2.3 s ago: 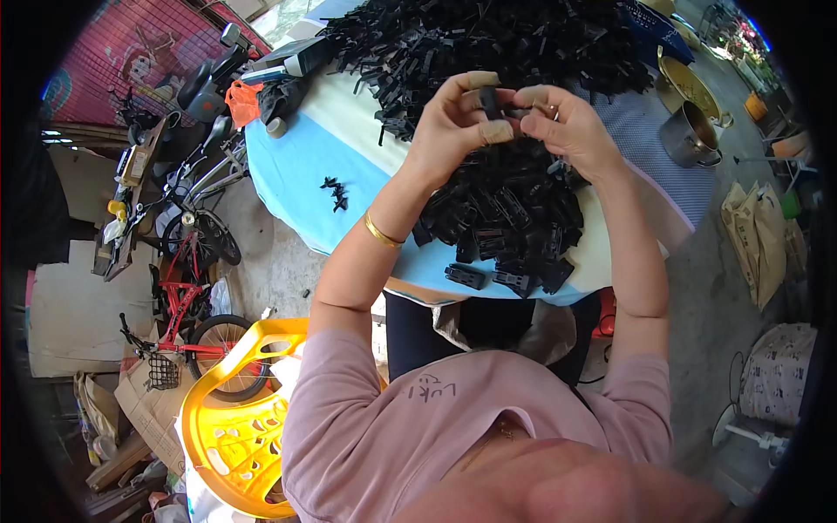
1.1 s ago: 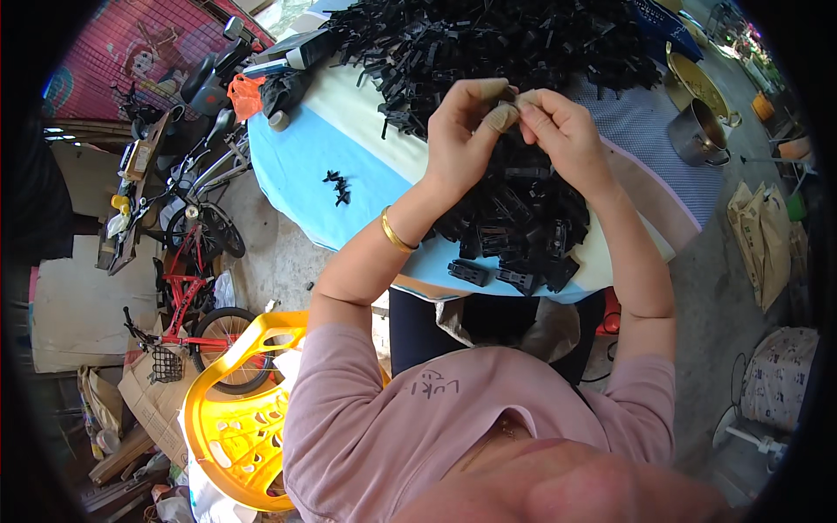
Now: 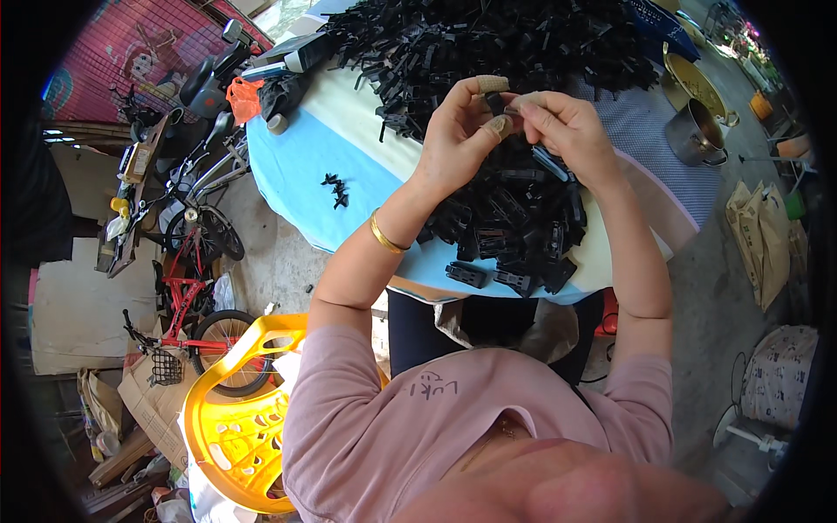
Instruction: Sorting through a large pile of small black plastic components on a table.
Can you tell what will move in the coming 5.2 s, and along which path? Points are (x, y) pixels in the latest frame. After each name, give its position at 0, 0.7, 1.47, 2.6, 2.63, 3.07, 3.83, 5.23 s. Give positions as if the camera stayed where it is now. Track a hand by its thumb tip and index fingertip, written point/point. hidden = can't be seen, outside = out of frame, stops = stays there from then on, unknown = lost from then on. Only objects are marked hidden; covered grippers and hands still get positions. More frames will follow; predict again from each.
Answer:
thin metal trimming blade: (511, 111) (512, 114) hidden (552, 107) (551, 105) (529, 100) hidden hidden
left hand: (508, 123)/(504, 83) (511, 129)/(504, 93) (506, 116)/(516, 95) (524, 121)/(517, 77) (526, 116)/(519, 77) (530, 111)/(524, 84) (536, 133)/(535, 69) (528, 111)/(527, 92)
right hand: (526, 104)/(512, 108) (520, 113)/(508, 115) (547, 90)/(544, 89) (526, 116)/(532, 102) (531, 111)/(534, 99) (538, 100)/(524, 97) (530, 115)/(533, 96) (540, 104)/(535, 109)

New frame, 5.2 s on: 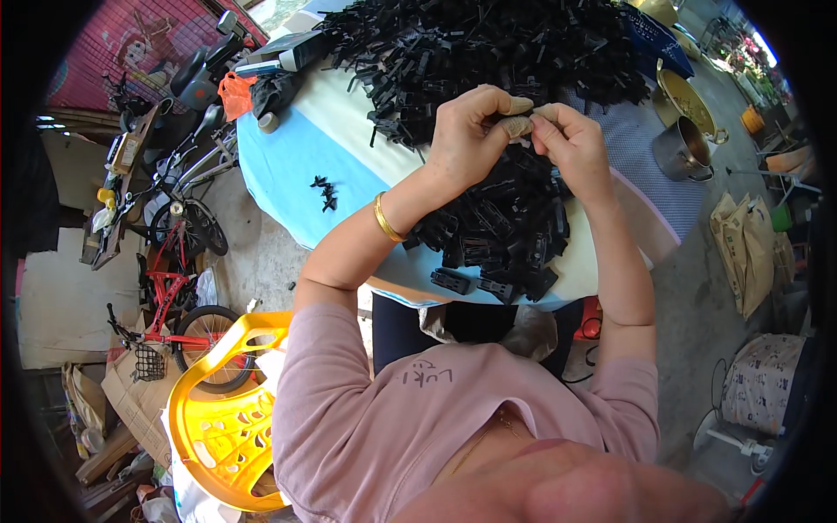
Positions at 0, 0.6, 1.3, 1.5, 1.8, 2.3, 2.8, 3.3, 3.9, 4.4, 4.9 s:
small black plastic component: hidden (515, 109) (508, 92) (540, 95) (533, 112) (532, 130) (520, 102) (512, 112) (505, 93) (518, 106) (517, 109)
thin metal trimming blade: hidden hidden (543, 106) (573, 106) (569, 116) (550, 113) (530, 111) (543, 110) (559, 110) (556, 119) (532, 110)
left hand: (521, 125)/(521, 106) (505, 117)/(516, 109) (490, 74)/(494, 79) (511, 93)/(518, 94) (503, 108)/(519, 108) (521, 146)/(522, 133) (519, 115)/(521, 90) (518, 119)/(521, 99) (492, 81)/(511, 67) (512, 100)/(523, 75) (528, 130)/(525, 98)
right hand: (533, 118)/(528, 123) (558, 100)/(551, 99) (522, 122)/(530, 102) (548, 107)/(554, 91) (549, 118)/(548, 104) (540, 135)/(534, 118) (544, 113)/(536, 112) (538, 116)/(531, 118) (543, 116)/(545, 99) (542, 124)/(541, 109) (537, 114)/(531, 107)

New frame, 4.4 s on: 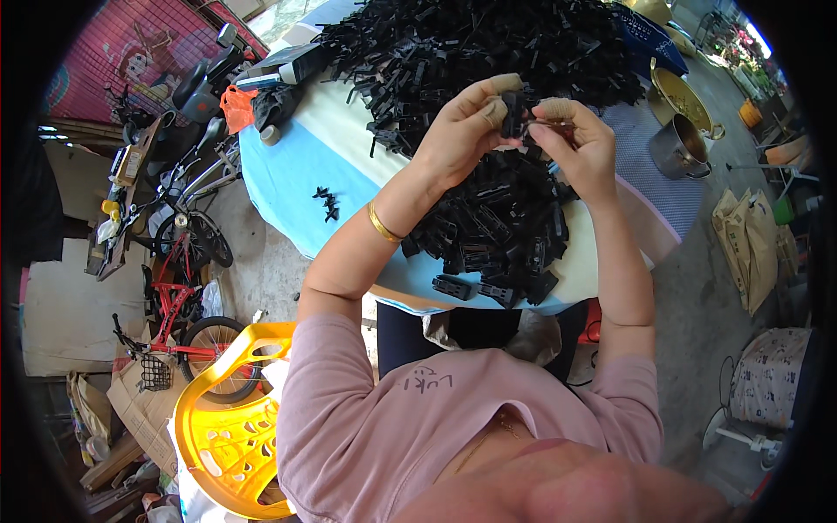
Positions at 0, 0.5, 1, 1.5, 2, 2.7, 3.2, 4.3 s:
thin metal trimming blade: (549, 123) (526, 115) (524, 126) hidden hidden (537, 117) hidden (536, 112)
left hand: (505, 106)/(516, 81) (523, 135)/(518, 104) (519, 135)/(518, 110) (511, 164)/(533, 116) (468, 136)/(467, 131) (497, 116)/(503, 95) (517, 140)/(524, 98) (522, 131)/(516, 87)
right hand: (536, 129)/(534, 114) (531, 119)/(525, 113) (528, 130)/(518, 128) (560, 114)/(546, 113) (526, 120)/(523, 116) (526, 124)/(523, 110) (517, 125)/(518, 121) (531, 120)/(526, 108)

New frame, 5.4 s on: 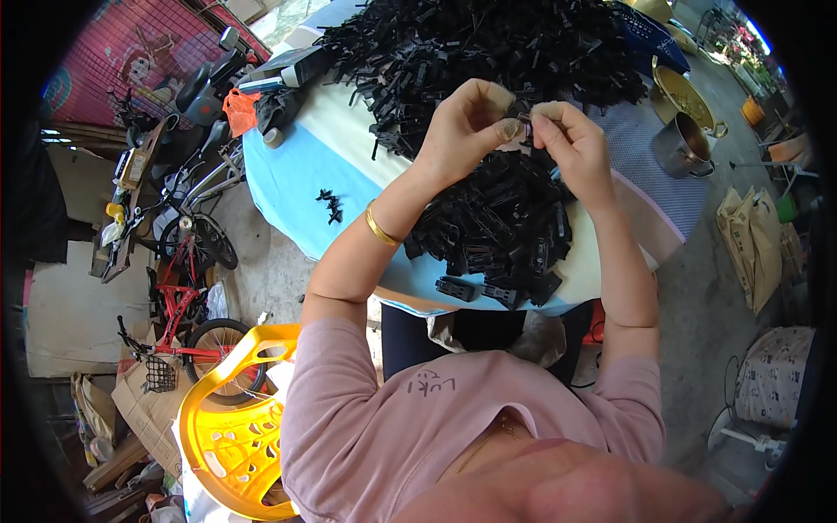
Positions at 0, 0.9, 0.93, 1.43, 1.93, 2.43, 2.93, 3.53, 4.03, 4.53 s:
small black plastic component: (518, 111) (518, 172) (516, 171) hidden hidden hidden hidden hidden hidden hidden
small black plastic component: hidden (538, 143) (538, 143) (514, 128) (508, 104) (503, 119) (511, 112) (509, 113) (504, 123) (520, 174)
thin metal trimming blade: (526, 119) (556, 144) (557, 145) (532, 136) (524, 113) (538, 116) (552, 119) (524, 118) (534, 114) (540, 112)
left hand: (517, 124)/(512, 104) (524, 185)/(537, 157) (524, 196)/(539, 171) (504, 114)/(527, 115) (505, 118)/(507, 90) (514, 122)/(514, 108) (501, 104)/(516, 83) (522, 131)/(519, 100) (518, 130)/(519, 110) (518, 185)/(549, 163)
right hand: (539, 119)/(531, 119) (560, 151)/(559, 135) (560, 155)/(558, 139) (536, 131)/(524, 112) (536, 114)/(528, 110) (529, 119)/(522, 125) (536, 129)/(538, 110) (534, 119)/(521, 118) (529, 122)/(519, 125) (539, 117)/(545, 108)

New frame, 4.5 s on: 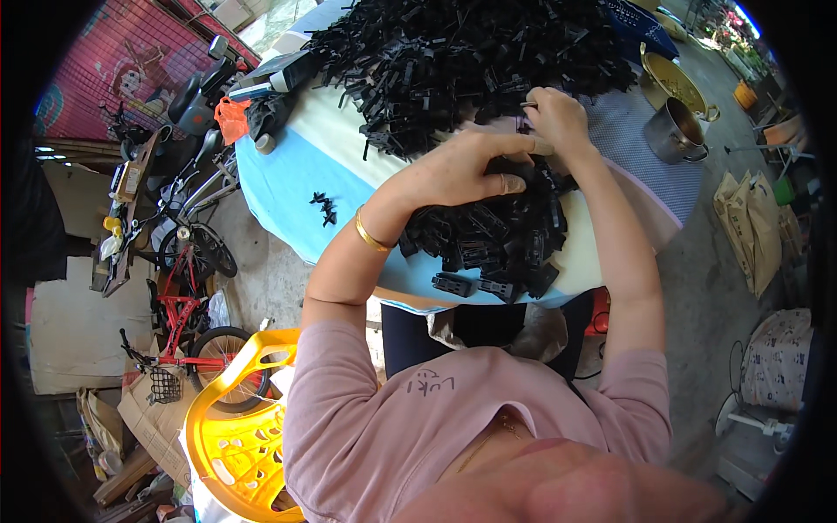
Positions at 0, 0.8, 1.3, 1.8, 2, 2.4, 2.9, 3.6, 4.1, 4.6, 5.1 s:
small black plastic component: hidden (489, 91) (492, 98) (490, 106) (487, 116) (492, 102) (497, 109) (522, 139) (502, 112) (495, 118) (506, 159)
thin metal trimming blade: (528, 105) (505, 129) (512, 103) (506, 110) (505, 114) (508, 107) hidden hidden (510, 113) hidden hidden
left hand: (508, 178)/(538, 154) (496, 107)/(495, 77) (500, 117)/(501, 83) (494, 116)/(495, 94) (503, 118)/(499, 102) (504, 118)/(499, 90) (507, 121)/(493, 79) (508, 149)/(520, 140) (505, 126)/(496, 109) (505, 126)/(504, 106) (522, 183)/(527, 164)
right hand: (527, 110)/(533, 100) (498, 131)/(501, 121) (525, 103)/(510, 98) (513, 112)/(501, 113) (511, 116)/(501, 117) (518, 111)/(505, 112) (523, 106)/(519, 97) (535, 129)/(527, 117) (521, 113)/(517, 113) (516, 117)/(511, 120) (531, 123)/(532, 110)

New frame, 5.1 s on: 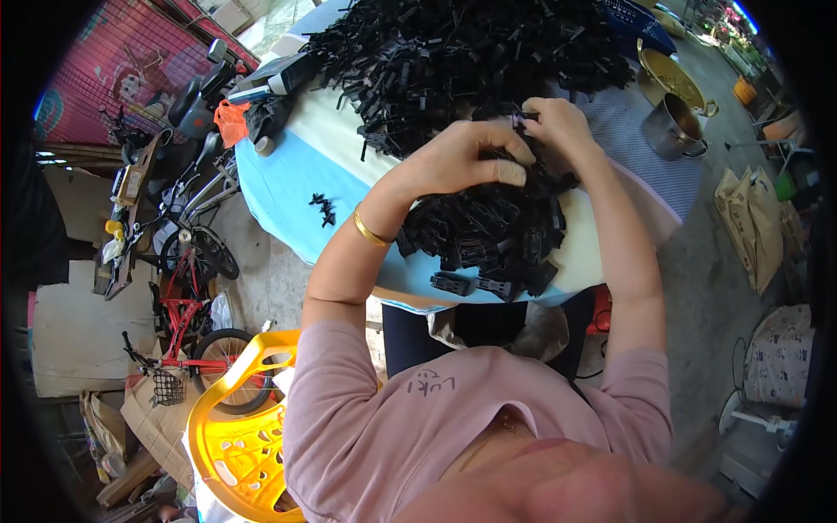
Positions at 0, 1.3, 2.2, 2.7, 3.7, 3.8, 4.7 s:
thin metal trimming blade: hidden (506, 110) (535, 113) (508, 102) (537, 82) (527, 87) (517, 111)
left hand: (520, 181)/(525, 162) (498, 116)/(498, 96) (487, 99)/(499, 81) (506, 117)/(502, 89) (476, 102)/(487, 75) (477, 108)/(492, 83) (492, 122)/(502, 96)
right hand: (530, 121)/(531, 109) (514, 111)/(508, 117) (516, 119)/(525, 104) (521, 106)/(510, 112) (547, 82)/(536, 81) (537, 87)/(530, 86) (516, 118)/(524, 109)

